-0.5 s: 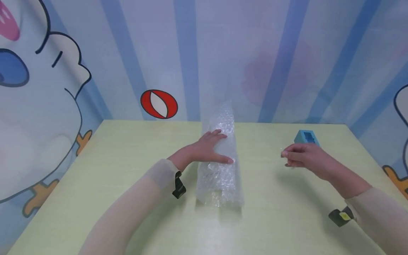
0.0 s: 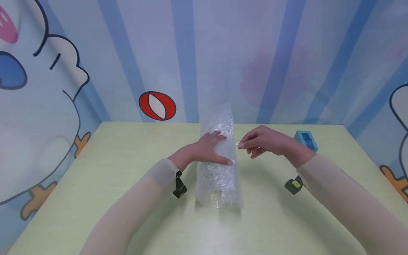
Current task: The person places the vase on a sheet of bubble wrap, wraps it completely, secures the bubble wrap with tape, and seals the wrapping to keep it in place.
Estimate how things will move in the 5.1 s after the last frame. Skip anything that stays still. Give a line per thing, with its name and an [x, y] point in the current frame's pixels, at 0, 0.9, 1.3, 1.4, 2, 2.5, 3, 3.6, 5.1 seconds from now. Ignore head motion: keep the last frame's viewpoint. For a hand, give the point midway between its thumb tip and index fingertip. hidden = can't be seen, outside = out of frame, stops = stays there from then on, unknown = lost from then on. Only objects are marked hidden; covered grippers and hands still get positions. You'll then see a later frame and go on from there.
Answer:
strip of clear tape: [238, 145] [224, 144] [223, 145] [222, 146] [226, 145] [234, 147] [236, 151] [234, 154] hidden
right hand: [237, 146] [225, 144] [225, 145] [225, 144] [230, 146] [234, 149] [236, 153] [232, 157] unknown

